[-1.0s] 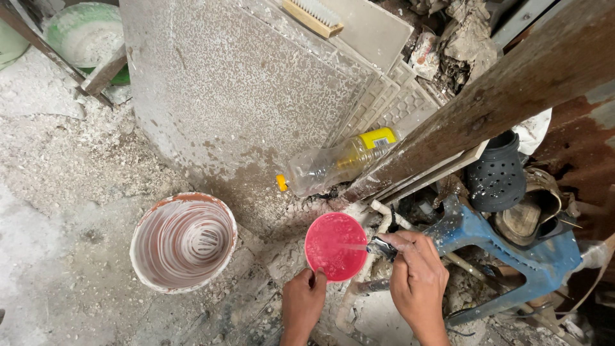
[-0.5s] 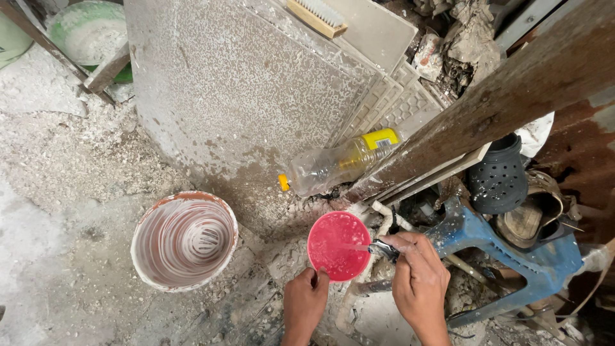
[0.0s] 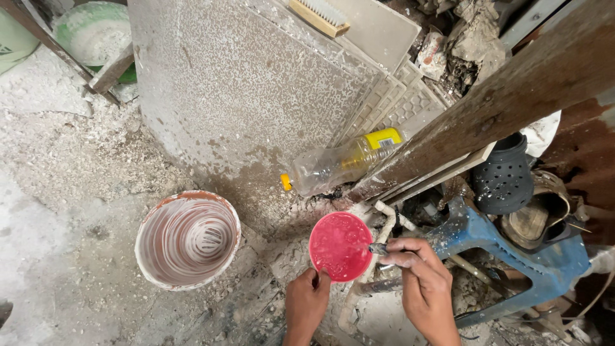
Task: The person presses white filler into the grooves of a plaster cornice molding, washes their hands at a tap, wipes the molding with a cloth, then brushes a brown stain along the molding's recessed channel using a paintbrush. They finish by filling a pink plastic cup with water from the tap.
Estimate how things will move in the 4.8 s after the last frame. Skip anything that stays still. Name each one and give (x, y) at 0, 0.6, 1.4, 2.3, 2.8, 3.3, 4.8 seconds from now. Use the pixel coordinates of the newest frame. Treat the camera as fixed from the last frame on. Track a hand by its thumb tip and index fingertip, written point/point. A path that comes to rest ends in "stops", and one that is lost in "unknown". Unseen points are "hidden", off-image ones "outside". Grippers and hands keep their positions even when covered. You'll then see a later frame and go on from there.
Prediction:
pink plastic cup with handle: (341, 247) (306, 241) (157, 272) (135, 269) (170, 246) (334, 252) (346, 240)
dark tap handle: (383, 251) (405, 264) hidden hidden hidden (413, 254) (393, 242)
left hand: (325, 270)/(321, 284) (292, 268)/(289, 284) (177, 297)/(173, 310) (173, 289)/(165, 294) (202, 278)/(187, 274) (316, 278)/(304, 276) (334, 276)/(321, 280)
right hand: (408, 264)/(386, 260) (399, 292)/(401, 294) (233, 249)/(232, 251) (240, 252)/(239, 250) (341, 278)/(331, 248) (402, 251)/(403, 230) (411, 241)/(394, 228)

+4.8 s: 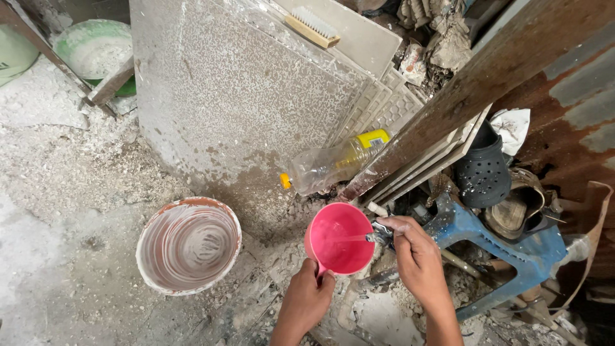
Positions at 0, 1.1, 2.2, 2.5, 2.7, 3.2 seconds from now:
pink plastic cup with handle: (340, 238) (275, 239) (213, 109) (405, 13) (408, 22) hidden
dark tap handle: (383, 233) (396, 252) (396, 252) (396, 252) (396, 252) hidden
left hand: (330, 272)/(318, 277) (266, 273)/(256, 277) (224, 183)/(220, 159) (343, 37)/(353, 22) (348, 30)/(366, 2) (136, 232)/(119, 246)
right hand: (400, 232)/(384, 221) (406, 264)/(398, 269) (329, 273)/(323, 266) (333, 296)/(326, 287) (324, 297)/(317, 291) (252, 249)/(256, 243)

